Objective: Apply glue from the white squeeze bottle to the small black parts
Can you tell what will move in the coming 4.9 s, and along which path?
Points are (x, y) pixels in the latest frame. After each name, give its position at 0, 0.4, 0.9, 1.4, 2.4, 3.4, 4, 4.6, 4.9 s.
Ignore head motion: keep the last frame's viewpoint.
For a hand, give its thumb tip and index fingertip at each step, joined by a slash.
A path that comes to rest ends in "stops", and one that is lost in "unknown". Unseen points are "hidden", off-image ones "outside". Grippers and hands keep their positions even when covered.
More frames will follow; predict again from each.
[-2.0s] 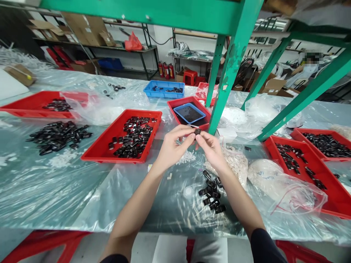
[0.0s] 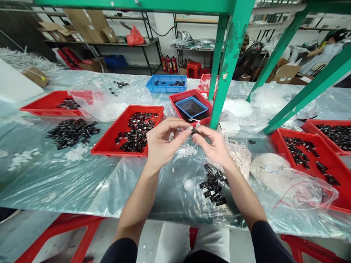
small black plastic part: (195, 131) (192, 133) (194, 131) (206, 121) (202, 123) (194, 129) (193, 129) (191, 132) (193, 133)
tiny white insert: (190, 129) (187, 130) (190, 130) (196, 127) (202, 128) (187, 125) (188, 125) (188, 130) hidden
left hand: (191, 131)/(191, 126) (188, 132)/(187, 129) (192, 132)/(189, 130) (197, 133)/(198, 129) (197, 132)/(199, 133) (188, 125)/(188, 126) stops
right hand: (192, 134)/(189, 138) (190, 135)/(188, 139) (192, 133)/(191, 138) (204, 123)/(202, 128) (200, 127)/(198, 130) (191, 132)/(188, 131) (192, 132)/(187, 131) stops

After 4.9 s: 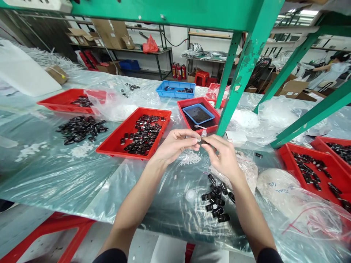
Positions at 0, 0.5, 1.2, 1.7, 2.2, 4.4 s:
small black plastic part: (202, 142) (202, 144) (204, 136) (152, 109) hidden hidden
left hand: (201, 141)/(199, 138) (202, 144)/(200, 140) (205, 144)/(206, 128) (156, 114)/(148, 107) (110, 124)/(121, 133) unknown
right hand: (203, 143)/(197, 143) (205, 145)/(199, 144) (202, 136)/(199, 141) (211, 132)/(206, 133) (214, 130)/(212, 130) (224, 191)/(225, 191)

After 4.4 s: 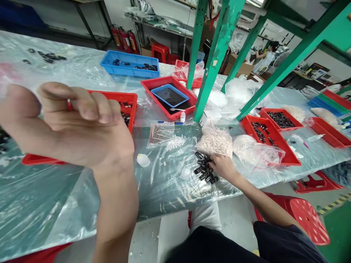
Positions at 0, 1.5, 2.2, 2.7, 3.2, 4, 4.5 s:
small black plastic part: hidden hidden hidden hidden (224, 162) (187, 128) (211, 109)
white squeeze bottle with yellow tip: (143, 160) (143, 160) (143, 160) (143, 160) (143, 160) (147, 149) (189, 112)
right hand: (211, 162)/(211, 161) (185, 150)/(187, 155) (183, 150)/(192, 158) (196, 143)/(194, 153) (226, 164)/(225, 158) (188, 132)/(182, 125) (213, 110)/(209, 106)

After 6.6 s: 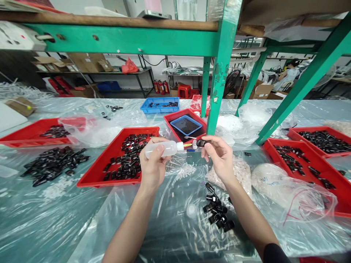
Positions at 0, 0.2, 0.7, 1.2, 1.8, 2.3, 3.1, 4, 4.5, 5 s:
small black plastic part: (201, 143) (200, 143) (199, 144) (199, 147) (199, 149) (199, 149) (200, 150) stops
white squeeze bottle with yellow tip: (163, 149) (163, 149) (164, 151) (165, 152) (164, 154) stops
left hand: (164, 143)/(168, 145) (164, 144)/(167, 145) (166, 145)/(168, 145) (164, 149)/(169, 146) (164, 151)/(167, 146) stops
right hand: (206, 143)/(201, 139) (206, 143)/(201, 139) (204, 144)/(199, 140) (203, 147)/(199, 141) (204, 149)/(200, 144) (204, 149)/(200, 145) (204, 150)/(200, 145) stops

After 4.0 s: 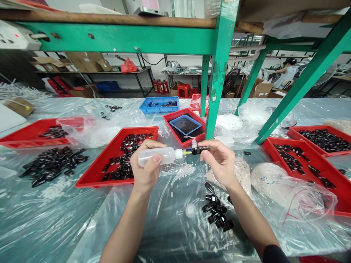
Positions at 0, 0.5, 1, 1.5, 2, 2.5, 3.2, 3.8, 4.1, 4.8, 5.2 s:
right hand: (201, 151)/(198, 146) (200, 152)/(196, 147) (200, 151)/(196, 147) (200, 151)/(198, 147) (200, 151)/(198, 147) (200, 151)/(197, 147) (200, 152)/(199, 149) (201, 153)/(201, 156) (203, 153)/(202, 157) stops

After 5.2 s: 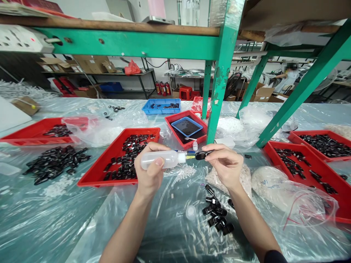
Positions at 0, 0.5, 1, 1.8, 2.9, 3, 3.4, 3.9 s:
small black plastic part: (201, 156) (201, 153) (216, 143) (226, 137) (211, 139) (211, 139) (207, 142) (193, 152)
white squeeze bottle with yellow tip: (162, 159) (164, 157) (172, 148) (174, 213) (174, 216) stops
left hand: (164, 156)/(166, 152) (166, 153)/(169, 150) (167, 148)/(177, 142) (179, 219)/(172, 201) (173, 198)/(178, 197) (174, 196)/(178, 196) (178, 184)/(180, 184) (186, 148)/(189, 144)
right hand: (207, 155)/(204, 160) (206, 153)/(204, 158) (214, 146)/(217, 143) (232, 137)/(219, 140) (216, 140)/(207, 140) (216, 140)/(206, 140) (213, 142)/(203, 142) (198, 151)/(191, 153)

